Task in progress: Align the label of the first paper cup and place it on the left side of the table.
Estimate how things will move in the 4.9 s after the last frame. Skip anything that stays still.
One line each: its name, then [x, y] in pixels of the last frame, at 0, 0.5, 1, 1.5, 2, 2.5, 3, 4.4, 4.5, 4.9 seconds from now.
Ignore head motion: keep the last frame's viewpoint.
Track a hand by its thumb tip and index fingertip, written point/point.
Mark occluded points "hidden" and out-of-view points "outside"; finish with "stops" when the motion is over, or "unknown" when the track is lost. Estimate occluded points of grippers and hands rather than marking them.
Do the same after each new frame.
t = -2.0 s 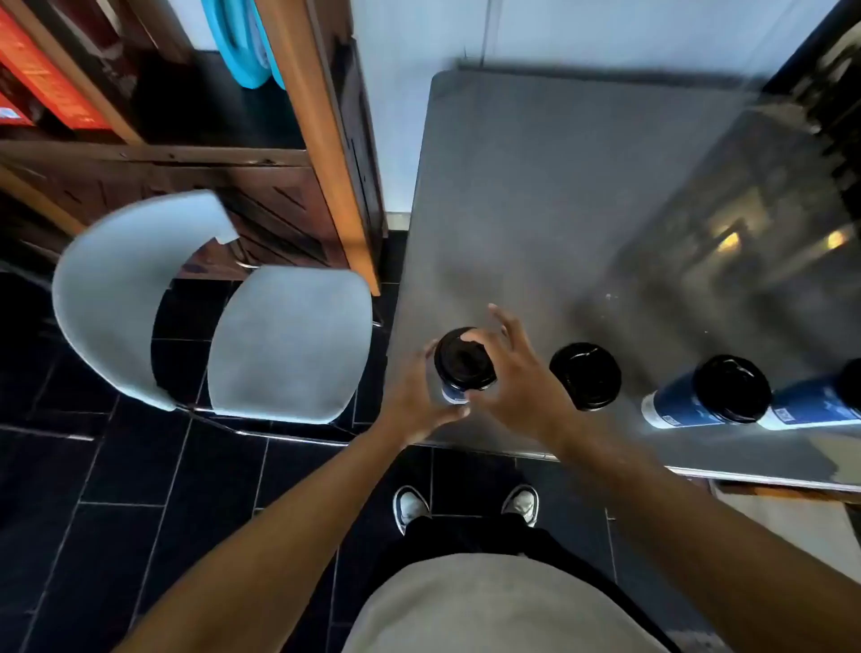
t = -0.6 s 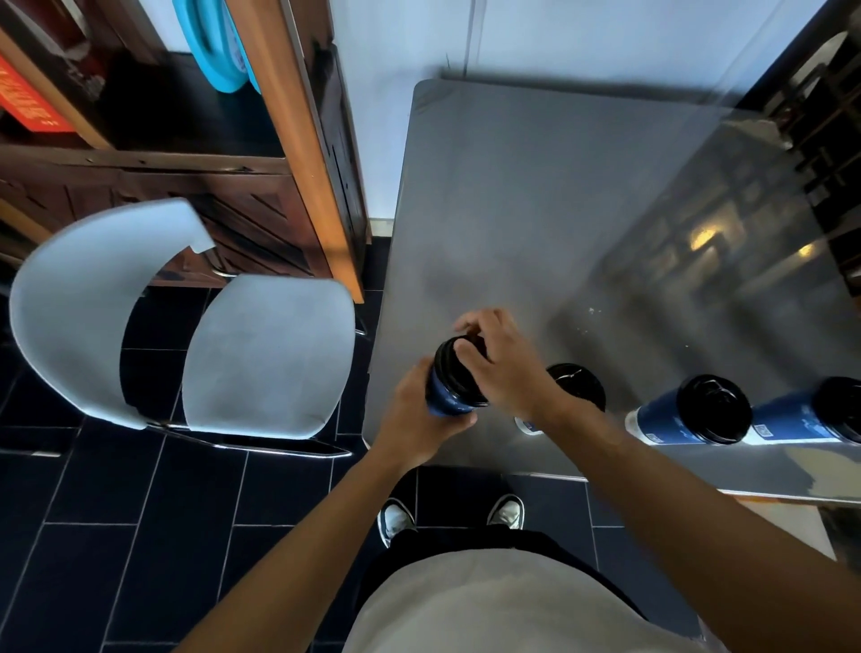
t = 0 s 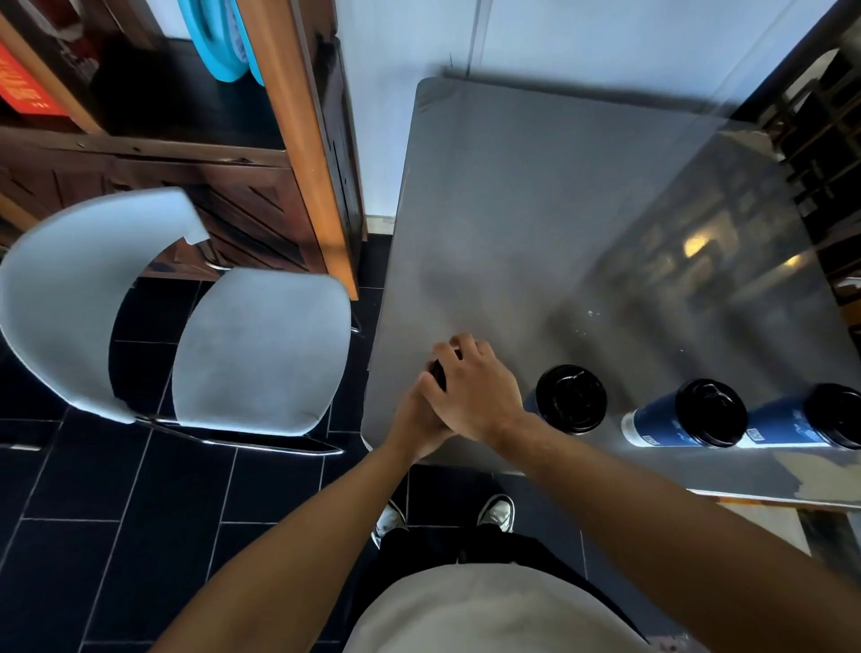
blue and white paper cup with black lid: [441, 377] [438, 383] [450, 390] [441, 438] [441, 429] [446, 404] [454, 406] [447, 380] [445, 379] [439, 367]
left hand: [472, 405]/[459, 367] [466, 410]/[458, 368] [473, 424]/[461, 381] [465, 425]/[465, 404] [466, 408]/[460, 395] [430, 356]/[467, 384] [441, 347]/[467, 395] [427, 342]/[465, 400] [426, 333]/[462, 393] [425, 347]/[463, 377]
right hand: [425, 371]/[436, 354] [423, 380]/[427, 358] [440, 350]/[431, 339] [448, 360]/[426, 369] [450, 342]/[430, 354] [463, 346]/[453, 362] [466, 346]/[456, 364] [468, 328]/[446, 346] [467, 326]/[452, 341] [468, 332]/[450, 337]

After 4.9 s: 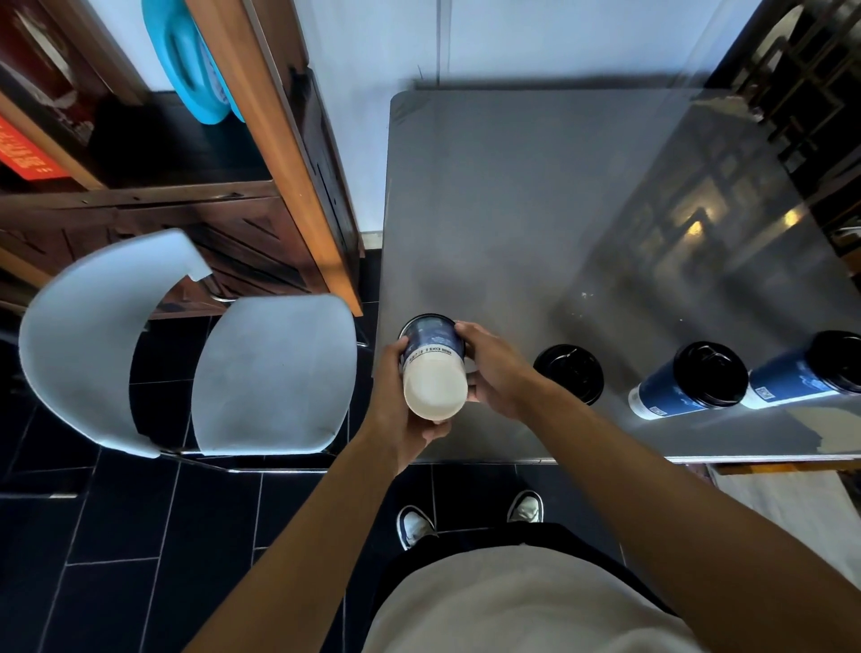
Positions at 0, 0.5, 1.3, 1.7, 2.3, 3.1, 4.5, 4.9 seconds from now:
blue and white paper cup with black lid: [433, 361] [438, 372] [446, 364] [447, 348] [446, 359] [431, 355] [424, 201] [423, 205]
left hand: [415, 342]/[456, 367] [414, 326]/[447, 383] [417, 328]/[451, 375] [423, 330]/[452, 357] [428, 335]/[455, 355] [409, 351]/[414, 347] [423, 235]/[406, 208] [419, 249]/[403, 215]
right hand: [458, 325]/[443, 332] [453, 322]/[437, 338] [458, 315]/[446, 339] [474, 318]/[453, 334] [468, 303]/[444, 318] [435, 336]/[448, 309] [429, 233]/[428, 210] [433, 244]/[433, 211]

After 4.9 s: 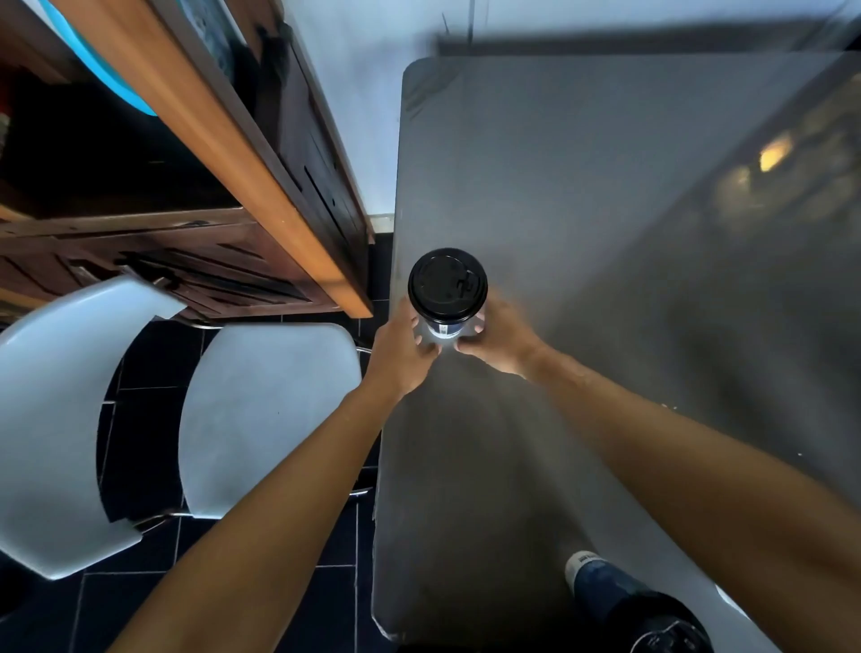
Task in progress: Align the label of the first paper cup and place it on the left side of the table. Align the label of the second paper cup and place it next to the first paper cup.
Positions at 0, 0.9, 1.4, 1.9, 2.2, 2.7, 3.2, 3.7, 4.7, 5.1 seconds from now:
blue and white paper cup with black lid: [632, 609] [632, 609] [648, 628] outside [689, 635] [673, 637] [686, 646] outside outside [665, 652]
left hand: [439, 349]/[418, 292] [548, 642]/[586, 563] outside/[721, 651] outside/[715, 648] outside/[703, 619] outside/[722, 646] outside outside outside outside
right hand: [460, 347]/[461, 287] [657, 583]/[660, 552] outside outside outside/[695, 635] [765, 652]/[720, 645] outside/[716, 641] outside outside outside

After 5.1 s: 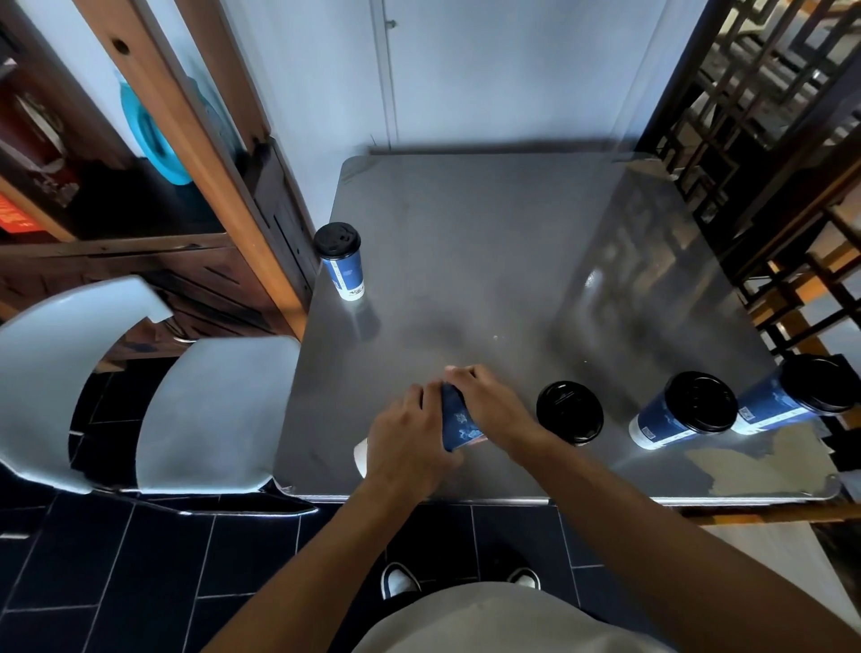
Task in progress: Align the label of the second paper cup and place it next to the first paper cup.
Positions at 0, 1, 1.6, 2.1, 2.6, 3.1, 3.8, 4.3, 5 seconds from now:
blue and white paper cup with black lid: [447, 424] [448, 440] [452, 415] [456, 415] [457, 413] [457, 405] [460, 385] [458, 390] [459, 370]
left hand: [463, 452]/[438, 397] [480, 423]/[460, 396] [430, 368]/[456, 382] [434, 369]/[457, 381] [432, 369]/[459, 380] [435, 357]/[459, 372] [433, 355]/[453, 367] [430, 347]/[453, 378] [434, 350]/[460, 376]
right hand: [446, 366]/[446, 381] [466, 348]/[449, 345] [463, 364]/[448, 363] [476, 377]/[455, 367] [475, 378]/[456, 365] [477, 367]/[456, 355] [475, 354]/[464, 368] [474, 349]/[460, 357] [483, 345]/[461, 359]

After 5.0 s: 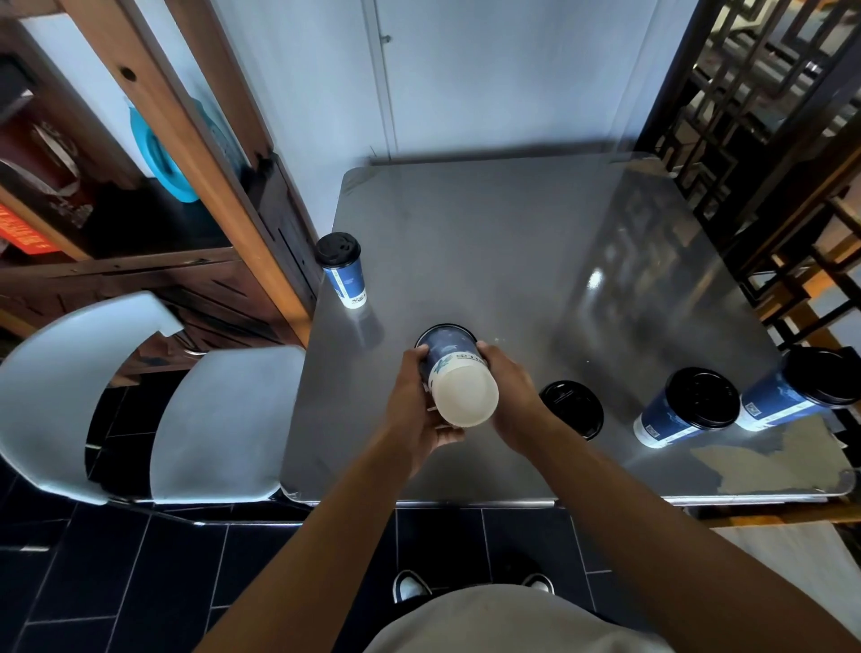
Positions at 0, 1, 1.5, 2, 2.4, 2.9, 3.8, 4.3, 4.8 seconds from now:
blue and white paper cup with black lid: [456, 372] [455, 382] [452, 384] [458, 386] [455, 390] [457, 387] [456, 384] [417, 363] [427, 283]
left hand: [430, 353]/[457, 378] [434, 352]/[455, 369] [436, 361]/[453, 372] [437, 355]/[434, 361] [438, 358]/[451, 373] [434, 365]/[453, 380] [440, 360]/[453, 369] [418, 370]/[405, 354] [419, 318]/[416, 294]
right hand: [479, 346]/[458, 361] [477, 349]/[459, 359] [477, 351]/[461, 365] [478, 353]/[461, 365] [479, 346]/[458, 356] [480, 352]/[459, 350] [471, 351]/[461, 365] [421, 381]/[423, 357] [426, 311]/[436, 282]

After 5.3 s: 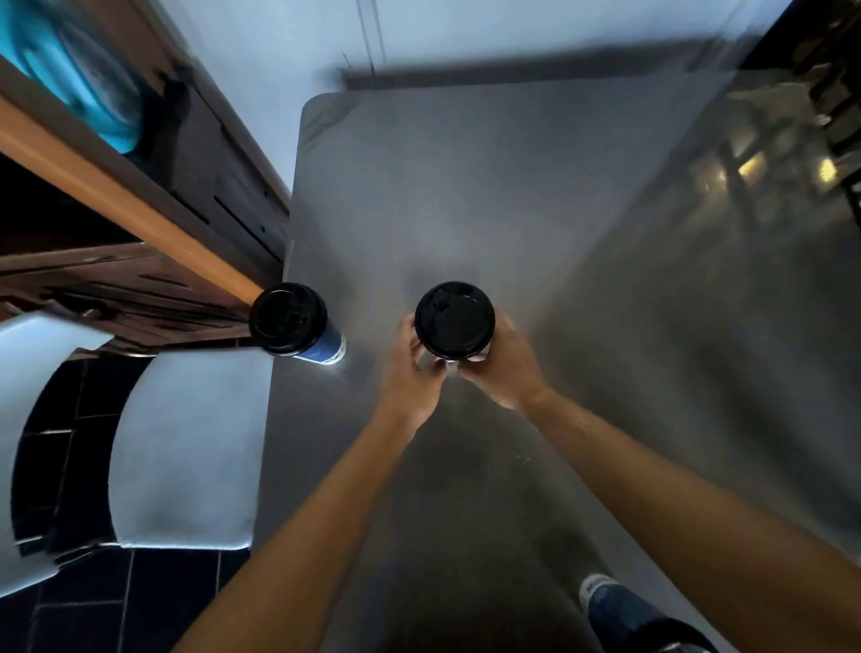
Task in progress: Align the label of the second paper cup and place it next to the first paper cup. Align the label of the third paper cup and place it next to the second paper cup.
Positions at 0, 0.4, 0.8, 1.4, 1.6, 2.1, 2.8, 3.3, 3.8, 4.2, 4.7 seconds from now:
blue and white paper cup with black lid: [635, 622] [635, 622] [635, 622] [635, 622] [635, 622] [652, 642] [645, 651] outside [660, 650] [633, 617] [612, 602]
left hand: [444, 368]/[431, 323] [442, 364]/[432, 322] [425, 395]/[385, 345] [547, 624]/[588, 589] outside outside outside/[630, 611] outside/[679, 652] outside/[679, 652] outside/[656, 621] outside/[614, 584]
right hand: [459, 361]/[466, 312] [456, 359]/[459, 314] [499, 376]/[512, 329] [705, 630]/[689, 581] outside outside/[691, 644] outside outside outside/[675, 639] outside/[642, 618] outside/[623, 619]

